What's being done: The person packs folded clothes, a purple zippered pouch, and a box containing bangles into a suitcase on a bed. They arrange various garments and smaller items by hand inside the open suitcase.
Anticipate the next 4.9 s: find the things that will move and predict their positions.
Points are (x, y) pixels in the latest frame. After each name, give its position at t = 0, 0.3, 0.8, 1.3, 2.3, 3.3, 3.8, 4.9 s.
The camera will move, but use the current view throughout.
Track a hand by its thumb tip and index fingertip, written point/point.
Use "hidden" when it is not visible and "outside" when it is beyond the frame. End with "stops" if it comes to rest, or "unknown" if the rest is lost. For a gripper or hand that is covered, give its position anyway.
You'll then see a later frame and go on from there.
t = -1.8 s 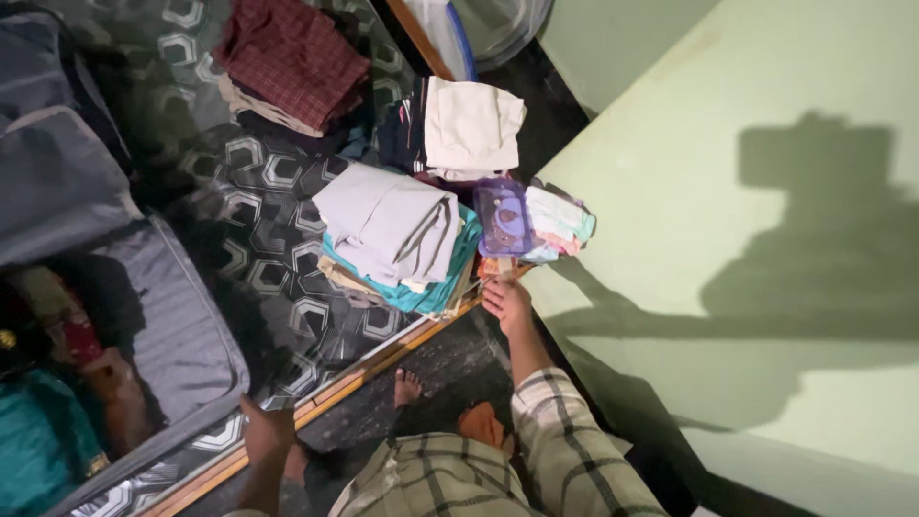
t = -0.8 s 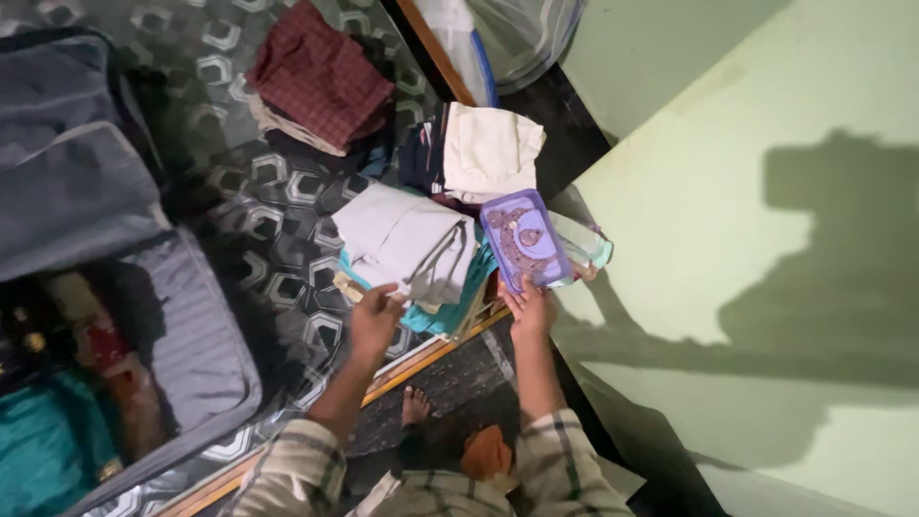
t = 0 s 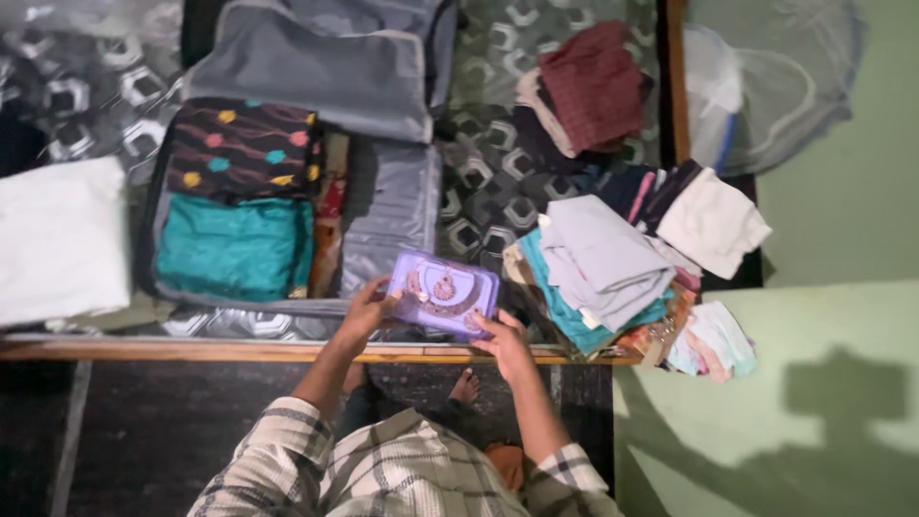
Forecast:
purple plastic jewelry case: (442, 293) (385, 283) (374, 265) (373, 263) (369, 279) (372, 285) (373, 285) (350, 273)
left hand: (397, 293)/(394, 280) (346, 287)/(344, 274) (337, 280)/(331, 260) (337, 278)/(334, 257) (336, 297)/(336, 290) (336, 285)/(332, 286) (334, 293)/(332, 294) (442, 304)/(441, 299)
right hand: (483, 318)/(479, 308) (435, 290)/(440, 275) (430, 277)/(428, 265) (421, 287)/(419, 268) (402, 292)/(404, 259) (403, 279)/(409, 259) (411, 286)/(411, 262) (601, 344)/(608, 340)

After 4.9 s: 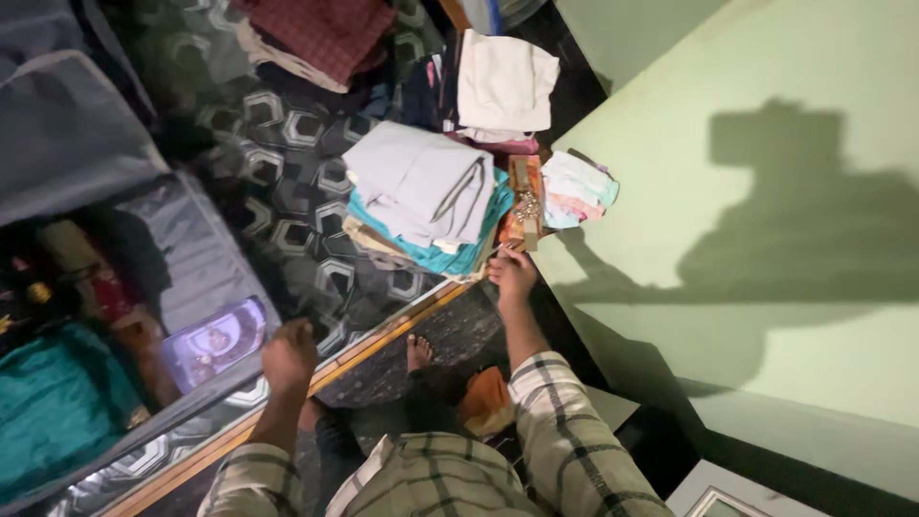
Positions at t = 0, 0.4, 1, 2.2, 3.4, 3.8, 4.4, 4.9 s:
beige card with beaded ornaments: (526, 204) (526, 204) (529, 207) (406, 256) (198, 361) (169, 354) (199, 360) (183, 368)
left hand: (306, 327)/(305, 321) (361, 325)/(358, 320) (387, 346)/(386, 341) (363, 231)/(396, 222) (156, 370)/(187, 335) (157, 373)/(158, 371) (184, 382)/(196, 376) (159, 410)/(159, 390)
right hand: (497, 255)/(501, 246) (532, 245)/(537, 245) (517, 216)/(529, 228) (418, 283)/(413, 265) (238, 360)/(237, 349) (197, 349)/(190, 337) (225, 359)/(213, 342) (212, 361)/(197, 342)

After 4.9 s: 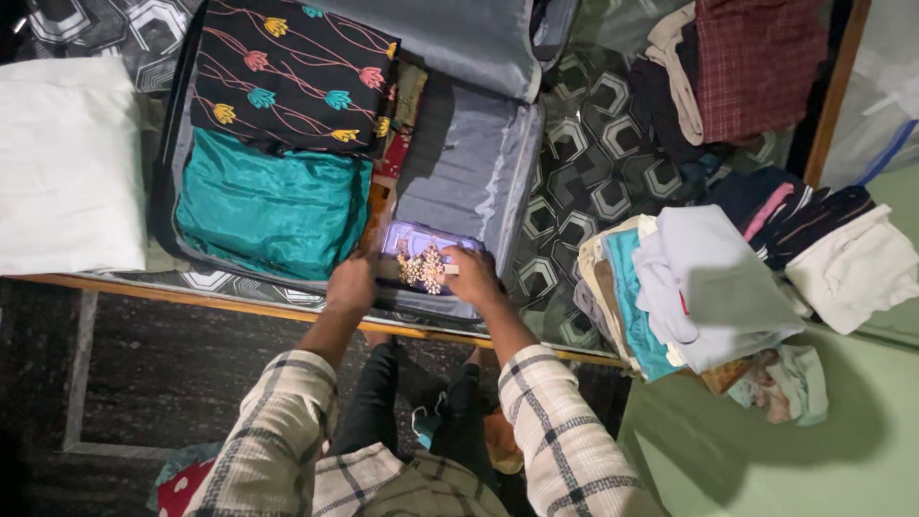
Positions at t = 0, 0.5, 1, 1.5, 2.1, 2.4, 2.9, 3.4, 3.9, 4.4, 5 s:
orange cardboard bangles box: (725, 375) (725, 375) (725, 375) (725, 375) (725, 375) (725, 375) (725, 375) (725, 375) (730, 355) (721, 373) (666, 395)
left hand: (367, 275)/(375, 256) (368, 269)/(371, 256) (398, 279)/(411, 261) (405, 270)/(408, 255) (416, 262)/(406, 252) (408, 267)/(403, 251) (490, 328)/(497, 303) (581, 382)/(582, 371) (580, 391)/(583, 383) (613, 402)/(610, 397) (664, 392)/(653, 336)
right hand: (439, 277)/(441, 252) (461, 284)/(452, 271) (432, 290)/(438, 259) (433, 293)/(432, 258) (436, 297)/(440, 258) (442, 294)/(449, 258) (632, 378)/(643, 371) (692, 383)/(688, 378) (710, 378)/(707, 371) (705, 404)/(698, 388) (643, 448)/(649, 423)

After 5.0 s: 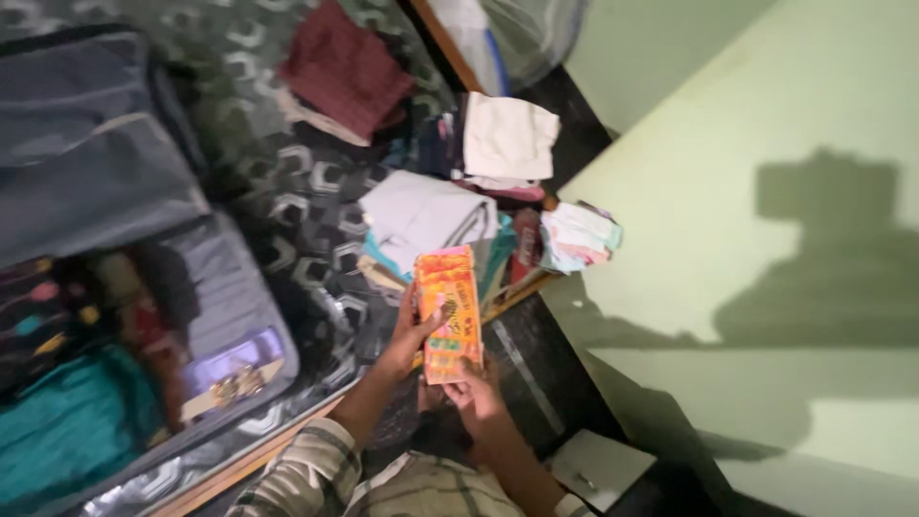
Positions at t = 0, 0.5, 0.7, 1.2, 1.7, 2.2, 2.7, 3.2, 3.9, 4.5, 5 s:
orange cardboard bangles box: (449, 314) (287, 378) (269, 413) (219, 395) (241, 403) (254, 406) (244, 418) (255, 426) (262, 422) (259, 407) (257, 406)
left hand: (438, 313)/(417, 284) (281, 361)/(292, 324) (233, 396)/(277, 344) (103, 444)/(181, 382) (164, 407)/(227, 366) (169, 409)/(232, 373) (174, 409)/(231, 378) (194, 411)/(252, 382) (214, 389)/(257, 372) (194, 390)/(230, 370) (207, 379)/(251, 359)
right hand: (461, 365)/(466, 344) (329, 359)/(343, 312) (318, 337)/(324, 294) (308, 339)/(318, 305) (310, 369)/(321, 339) (335, 355)/(349, 343) (333, 389)/(329, 360) (321, 380)/(301, 335) (315, 367)/(324, 365) (368, 337)/(374, 302) (215, 451)/(241, 414)

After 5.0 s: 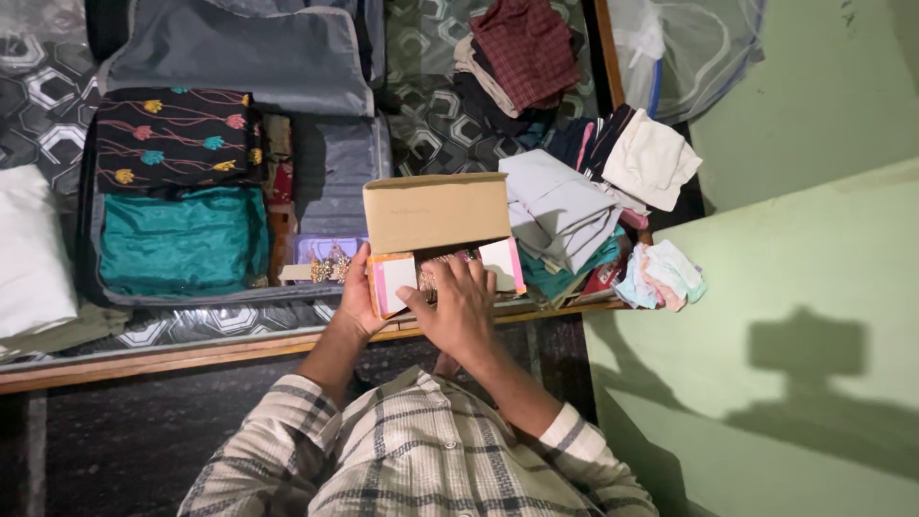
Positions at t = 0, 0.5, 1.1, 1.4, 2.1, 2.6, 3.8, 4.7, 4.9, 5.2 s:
orange cardboard bangles box: (442, 273) (432, 270) (436, 272) (441, 272) (444, 274) (448, 258) (436, 261) stops
left hand: (364, 242)/(401, 243) (368, 250)/(380, 234) (356, 238)/(397, 234) (363, 237)/(401, 235) (368, 233)/(407, 234) (364, 226)/(391, 225) (359, 240)/(375, 212) (349, 236)/(369, 210) (371, 247)/(367, 213) (369, 246)/(359, 214)
right hand: (400, 292)/(424, 274) (349, 365)/(348, 320) (468, 263)/(529, 228) (490, 244)/(537, 209) (513, 262)/(511, 228) (506, 255)/(503, 236) (514, 260)/(497, 230) (491, 274)/(488, 234) (497, 268)/(483, 238) (495, 273)/(493, 232)

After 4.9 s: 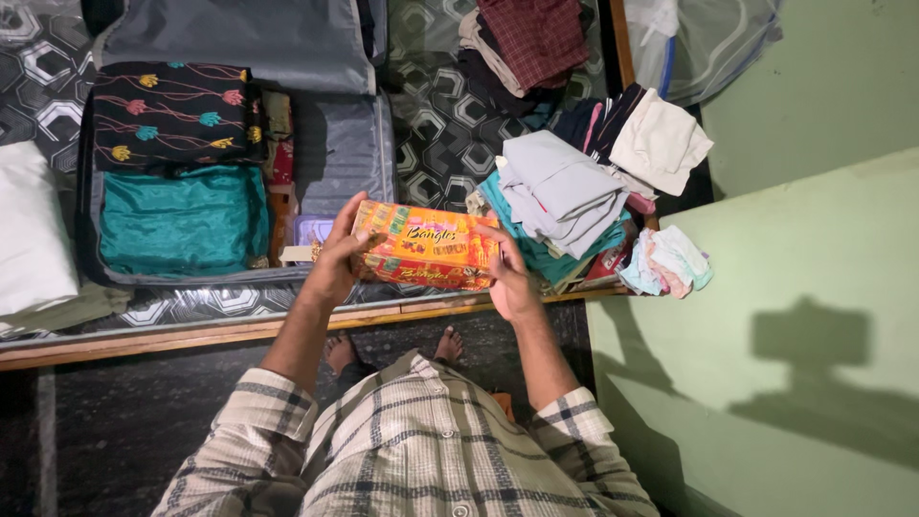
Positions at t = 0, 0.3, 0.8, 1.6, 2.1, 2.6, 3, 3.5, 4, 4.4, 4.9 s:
orange cardboard bangles box: (427, 246) (431, 243) (423, 269) (355, 272) (324, 220) (336, 201) (342, 214) (334, 207) (330, 202) (333, 205) (321, 195)
left hand: (365, 233)/(361, 197) (363, 232)/(354, 198) (376, 257)/(368, 247) (303, 252)/(322, 249) (283, 208)/(282, 200) (306, 198)/(307, 202) (308, 213)/(300, 222) (314, 214)/(301, 217) (295, 216)/(291, 208) (301, 220)/(300, 221) (295, 227)/(293, 231)
right hand: (494, 257)/(481, 225) (492, 261)/(492, 219) (486, 252)/(489, 226) (401, 260)/(406, 247) (369, 214)/(371, 209) (364, 190)/(375, 176) (380, 208)/(386, 192) (363, 200)/(366, 173) (344, 211)/(339, 178) (355, 216)/(354, 181) (359, 220)/(349, 189)

